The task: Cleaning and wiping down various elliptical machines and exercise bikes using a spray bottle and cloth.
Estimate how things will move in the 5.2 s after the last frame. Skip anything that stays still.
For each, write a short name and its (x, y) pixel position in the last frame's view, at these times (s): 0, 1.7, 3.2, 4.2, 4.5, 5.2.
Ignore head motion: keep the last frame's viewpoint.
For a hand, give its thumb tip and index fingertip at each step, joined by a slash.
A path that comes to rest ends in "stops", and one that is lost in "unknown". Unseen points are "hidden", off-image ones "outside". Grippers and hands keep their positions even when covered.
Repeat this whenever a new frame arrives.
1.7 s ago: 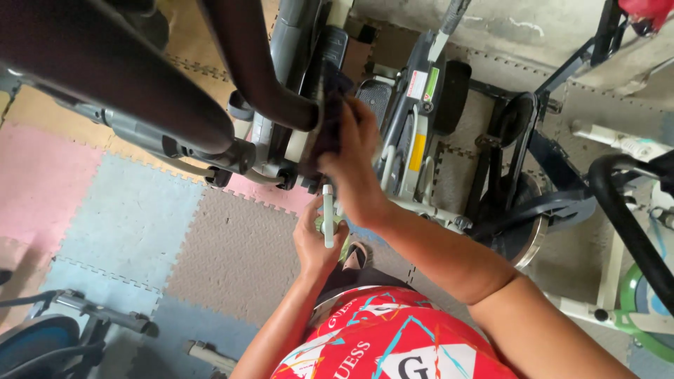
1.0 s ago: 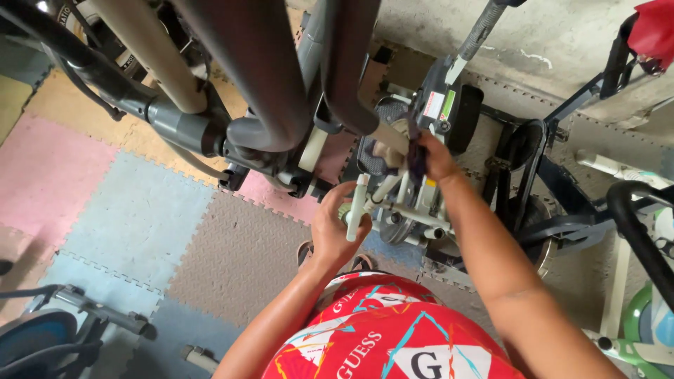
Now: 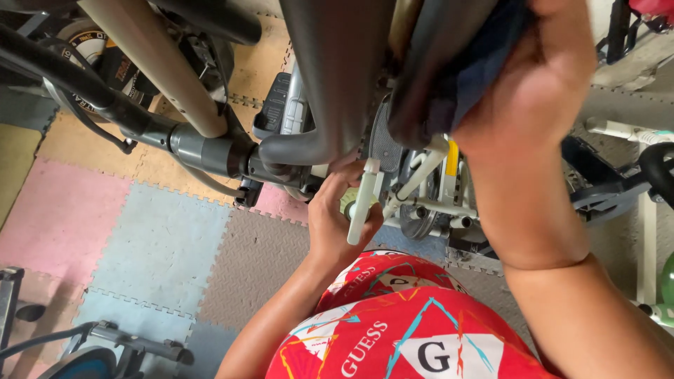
pale green spray bottle: (360, 204) (364, 206) (379, 239) (414, 231) (418, 231) (408, 226)
navy and beige cleaning cloth: (479, 68) hidden hidden (428, 133) (433, 154) (410, 177)
left hand: (372, 208)/(363, 168) (378, 208)/(366, 172) (394, 238)/(373, 204) (427, 234)/(408, 203) (429, 234)/(412, 206) (418, 229)/(403, 200)

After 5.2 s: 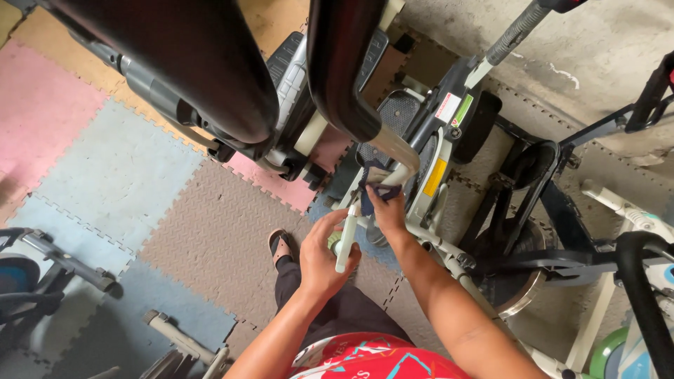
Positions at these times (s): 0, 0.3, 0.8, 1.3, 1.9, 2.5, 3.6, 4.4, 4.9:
pale green spray bottle: (343, 241) (343, 241) (343, 236) (322, 236) (305, 232) (310, 228) (323, 233) (322, 229) (324, 227)
navy and beige cleaning cloth: (377, 185) (374, 190) (367, 211) (366, 219) (362, 207) (357, 205) (349, 216) (340, 224) (338, 227)
left hand: (353, 247)/(348, 211) (352, 246)/(348, 211) (350, 240)/(350, 210) (328, 242)/(333, 213) (310, 240)/(317, 210) (315, 235)/(323, 206) (327, 237)/(332, 215) (326, 233)/(331, 214) (326, 230)/(332, 212)
right hand: (368, 187)/(372, 179) (363, 192)/(380, 183) (362, 218)/(384, 207) (358, 215)/(386, 218) (358, 207)/(379, 202) (369, 201)/(358, 196) (356, 206)/(343, 207) (346, 217)/(339, 215) (343, 221)/(338, 219)

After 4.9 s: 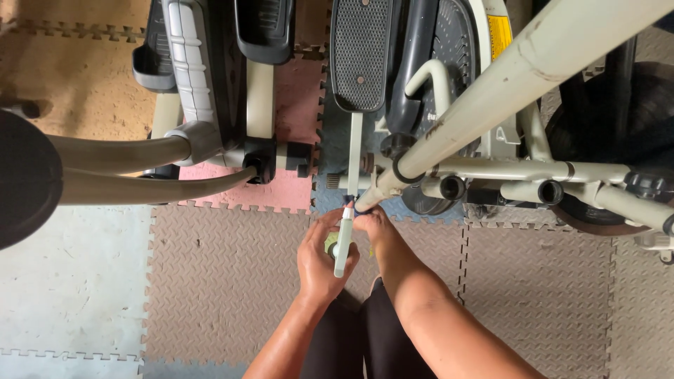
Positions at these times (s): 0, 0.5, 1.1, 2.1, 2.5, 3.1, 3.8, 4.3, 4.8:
pale green spray bottle: (341, 243) (340, 243) (341, 251) (342, 332) hidden hidden hidden hidden hidden
navy and beige cleaning cloth: (360, 207) (365, 202) (387, 195) hidden hidden hidden outside hidden hidden
left hand: (348, 246)/(342, 209) (350, 250)/(339, 208) (358, 251)/(339, 197) (382, 337)/(334, 218) unknown
right hand: (362, 197)/(354, 197) (371, 182)/(361, 182) (402, 165)/(390, 154) unknown

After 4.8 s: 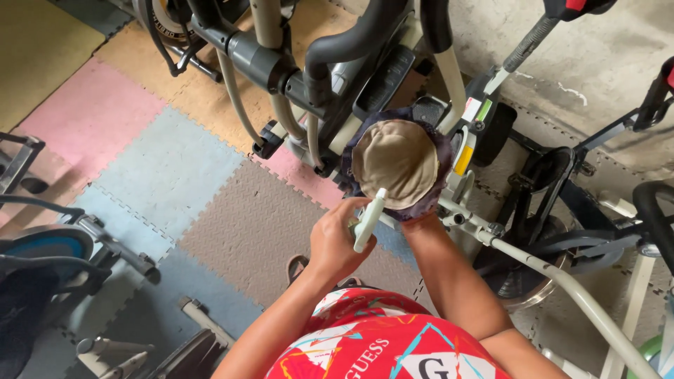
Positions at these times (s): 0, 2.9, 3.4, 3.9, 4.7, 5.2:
pale green spray bottle: (366, 222) outside outside outside (255, 60) (285, 71)
navy and beige cleaning cloth: (396, 161) hidden hidden outside (352, 59) (349, 21)
left hand: (371, 237)/(368, 200) outside outside outside (271, 54)/(277, 14) (289, 88)/(291, 45)

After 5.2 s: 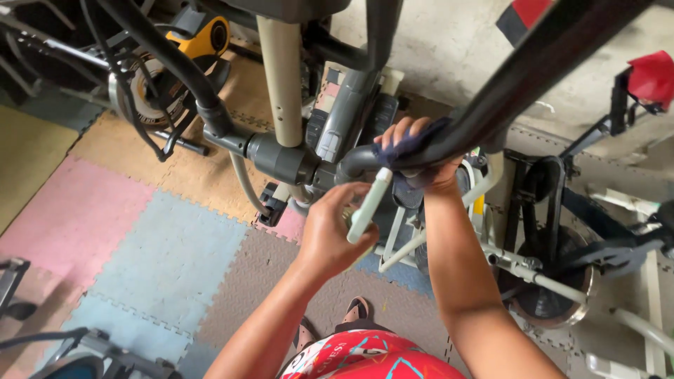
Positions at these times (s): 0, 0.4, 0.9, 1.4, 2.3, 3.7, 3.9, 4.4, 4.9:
pale green spray bottle: (364, 213) (376, 211) (379, 211) (358, 209) (296, 175) (290, 179) (294, 174) (291, 177) (290, 182)
navy and beige cleaning cloth: (411, 151) (368, 146) (357, 146) (449, 160) (359, 156) (378, 152) (363, 190) (362, 167) (351, 158)
left hand: (372, 228)/(365, 187) (384, 228)/(376, 192) (389, 227)/(380, 193) (367, 227)/(357, 191) (300, 190)/(307, 157) (292, 191)/(306, 167) (295, 187)/(311, 164) (294, 188)/(308, 165) (294, 194)/(309, 172)
right hand: (461, 145)/(412, 140) (378, 120)/(363, 159) (379, 134)/(348, 150) (511, 151)/(468, 125) (328, 171)/(334, 150) (383, 184)/(377, 164) (355, 181)/(366, 176) (371, 179)/(367, 173) (356, 153)/(353, 160)

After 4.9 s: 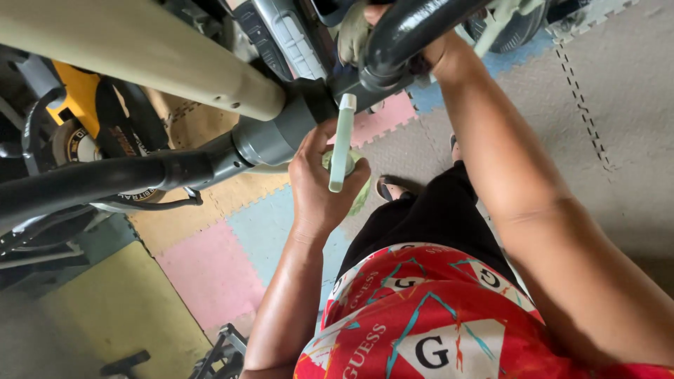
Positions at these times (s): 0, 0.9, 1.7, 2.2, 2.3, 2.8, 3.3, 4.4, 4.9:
pale green spray bottle: (342, 158) (336, 161) (318, 182) (299, 200) (301, 201) (309, 207) (355, 198) (344, 204) (341, 193)
navy and beige cleaning cloth: (360, 37) (369, 24) (381, 110) (309, 94) (301, 81) (346, 116) (433, 64) (406, 83) (402, 94)
left hand: (361, 166)/(347, 123) (355, 161)/(338, 125) (337, 182)/(319, 150) (319, 197)/(297, 165) (320, 198)/(297, 167) (325, 206)/(298, 176) (373, 197)/(342, 166) (361, 203)/(344, 173) (357, 195)/(341, 161)
right hand: (361, 22)/(364, 36) (412, 7)/(382, 13) (355, 122)/(376, 110) (296, 113)/(299, 71) (287, 96)/(299, 71) (350, 129)/(330, 122) (431, 63)/(429, 62) (427, 36)/(408, 25) (409, 28)/(392, 33)

